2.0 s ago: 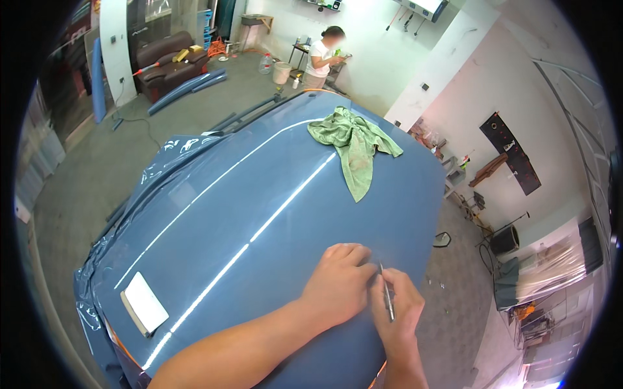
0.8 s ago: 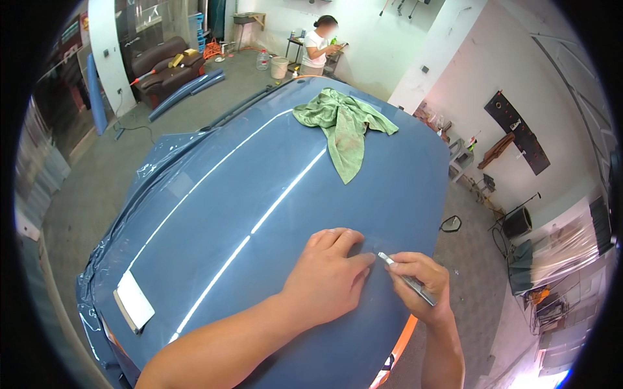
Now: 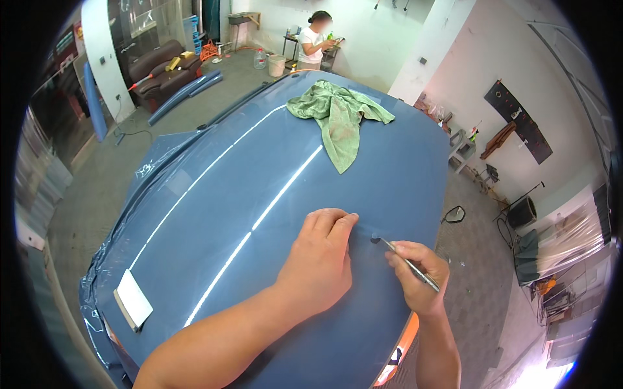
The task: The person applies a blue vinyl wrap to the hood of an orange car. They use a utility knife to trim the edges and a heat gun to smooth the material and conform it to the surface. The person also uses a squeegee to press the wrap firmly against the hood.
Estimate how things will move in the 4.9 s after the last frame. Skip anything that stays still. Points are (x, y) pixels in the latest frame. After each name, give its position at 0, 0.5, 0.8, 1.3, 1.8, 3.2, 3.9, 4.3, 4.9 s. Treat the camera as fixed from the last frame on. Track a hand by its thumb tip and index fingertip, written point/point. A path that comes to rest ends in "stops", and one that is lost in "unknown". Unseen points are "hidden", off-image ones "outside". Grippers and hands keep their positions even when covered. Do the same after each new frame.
silver utility knife: (410, 265) (410, 255) (399, 241) (407, 240) (474, 298) (243, 347) (229, 344) stops
small blue vinyl scrap: (376, 238) (376, 238) (376, 238) (382, 236) (454, 277) hidden hidden hidden hidden
left hand: (341, 245)/(356, 219) (340, 242)/(354, 219) (341, 241)/(353, 218) (346, 241)/(355, 217) (344, 241)/(355, 218) outside outside outside outside
right hand: (394, 260)/(396, 251) (389, 251)/(394, 238) (385, 238)/(388, 234) (389, 238)/(398, 236) (460, 281)/(466, 288) (254, 345)/(253, 322) outside outside outside

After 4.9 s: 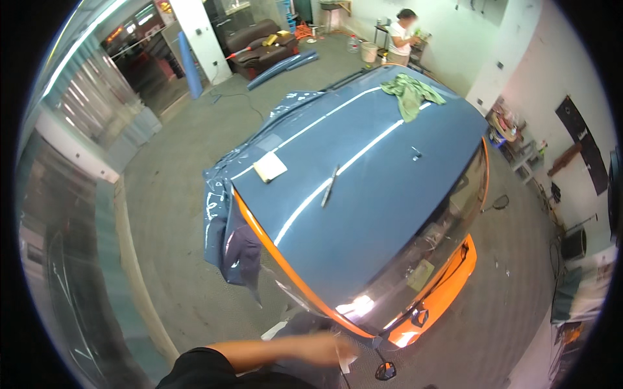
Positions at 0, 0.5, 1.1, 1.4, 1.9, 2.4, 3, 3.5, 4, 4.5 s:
white felt-edged squeegee: (270, 166) (272, 167) (366, 148) (377, 150) (387, 145) (400, 139) (426, 141) (424, 154) (438, 124) hidden
dark gray heat gun: (422, 351) (476, 285) (461, 167) (471, 172) (499, 261) (483, 315) (479, 327) (474, 334) (475, 335) (392, 273)
left hand: (334, 357)/(340, 353) (283, 167)/(266, 151) (368, 145)/(357, 134) (375, 148)/(369, 135) (391, 145)/(375, 130) (402, 138)/(396, 122) (422, 146)/(429, 134) (416, 148)/(423, 155) (437, 125)/(440, 115) (375, 318)/(380, 297)
right hand: outside (453, 324)/(458, 307) (457, 191)/(458, 184) (463, 194)/(461, 193) (486, 292)/(487, 279) (455, 346)/(463, 334) (448, 354)/(456, 343) (443, 363)/(447, 353) (438, 360)/(446, 347) (362, 311)/(396, 288)

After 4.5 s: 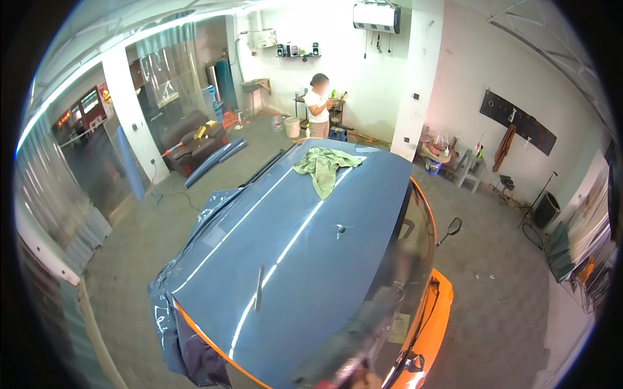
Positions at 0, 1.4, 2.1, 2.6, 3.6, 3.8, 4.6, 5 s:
white felt-edged squeegee: hidden (380, 230) (381, 224) (391, 229) (380, 219) (378, 219) (365, 214) (369, 216)
dark gray heat gun: (346, 355) (289, 246) (259, 252) (245, 242) (323, 200) (343, 199) (248, 254) (237, 249)
left hand: outside/(347, 376) (290, 267)/(299, 268) (245, 273)/(268, 267) (213, 264)/(253, 263) (330, 207)/(329, 222) (351, 210)/(342, 224) (214, 271)/(256, 270) (207, 268)/(247, 263)
right hand: outside/(354, 369) (379, 226)/(382, 221) (378, 221)/(377, 217) (392, 225)/(386, 218) (376, 221)/(381, 209) (376, 221)/(381, 210) (363, 217)/(367, 206) (367, 219)/(372, 209)

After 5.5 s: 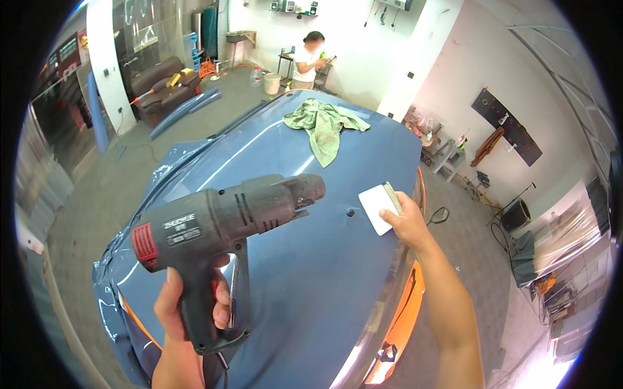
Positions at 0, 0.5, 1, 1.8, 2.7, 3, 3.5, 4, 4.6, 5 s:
white felt-edged squeegee: (381, 208) (385, 216) (375, 220) (370, 203) (361, 232) (345, 244) (342, 246) (329, 224) (359, 231) (340, 225)
dark gray heat gun: (204, 233) (291, 214) (236, 282) (184, 307) (221, 306) (228, 295) (206, 269) (159, 291) (212, 257) (221, 221)
left hand: (162, 260)/(220, 256) (305, 248)/(302, 248) (225, 330)/(234, 297) (162, 363)/(192, 325) (207, 361)/(229, 330) (230, 340)/(238, 311) (189, 316)/(209, 291) (144, 335)/(171, 308) (187, 296)/(220, 286) (202, 252)/(237, 251)
right hand: (379, 210)/(382, 197) (384, 218)/(386, 207) (378, 219)/(382, 209) (373, 206)/(375, 194) (381, 241)/(373, 230) (360, 262)/(352, 246) (358, 257)/(352, 243) (341, 242)/(340, 235) (373, 240)/(366, 229) (353, 244)/(349, 233)

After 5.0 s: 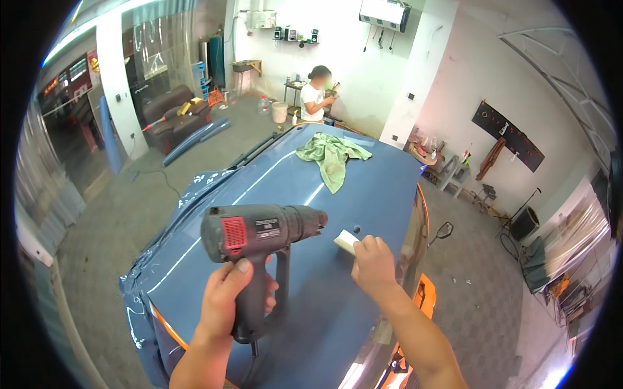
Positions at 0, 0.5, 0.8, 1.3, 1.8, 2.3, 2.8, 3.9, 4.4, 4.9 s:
white felt-edged squeegee: (349, 242) (395, 208) (351, 208) (342, 226) (347, 214) (360, 207) (380, 225) (385, 248) (384, 244) (376, 228)
dark gray heat gun: (256, 237) (268, 231) (221, 222) (210, 221) (212, 222) (222, 224) (231, 224) (304, 237) (255, 238) (252, 238)
left hand: (244, 259)/(266, 261) (245, 246)/(274, 254) (191, 256)/(235, 246) (188, 250)/(227, 240) (193, 249)/(230, 240) (202, 250)/(239, 244) (207, 254)/(244, 247) (313, 266)/(316, 261) (236, 264)/(268, 256) (235, 269)/(267, 259)
right hand: (361, 259)/(357, 249) (399, 214)/(401, 200) (361, 205)/(355, 200) (352, 217)/(337, 213) (356, 215)/(346, 202) (367, 215)/(365, 197) (380, 231)/(387, 215) (383, 244)/(390, 242) (382, 242)/(387, 238) (376, 228)/(378, 222)

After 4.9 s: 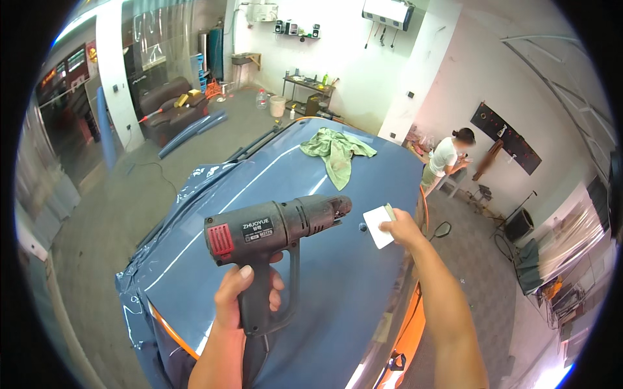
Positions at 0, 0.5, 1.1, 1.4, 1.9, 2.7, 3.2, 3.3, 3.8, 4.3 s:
white felt-edged squeegee: (381, 226) (372, 212) (354, 222) (387, 251) (357, 241) (368, 244) (371, 245) (368, 242) (356, 235) (394, 227)
dark gray heat gun: (261, 235) (261, 239) (238, 234) (282, 246) (290, 234) (268, 232) (266, 232) (268, 231) (265, 230) (272, 233)
left hand: (245, 269)/(275, 257) (244, 271)/(279, 258) (223, 268)/(261, 252) (280, 278)/(294, 268) (285, 264)/(297, 256) (256, 259)/(281, 250) (252, 261)/(278, 251) (254, 265)/(280, 253) (252, 263)/(276, 251) (260, 267)/(284, 253)
right hand: (381, 226)/(382, 220) (375, 214)/(374, 206) (358, 212)/(352, 212) (399, 259)/(393, 251) (368, 257)/(366, 250) (382, 251)/(376, 241) (386, 254)/(379, 246) (382, 252)/(377, 244) (368, 251)/(367, 248) (401, 232)/(404, 220)

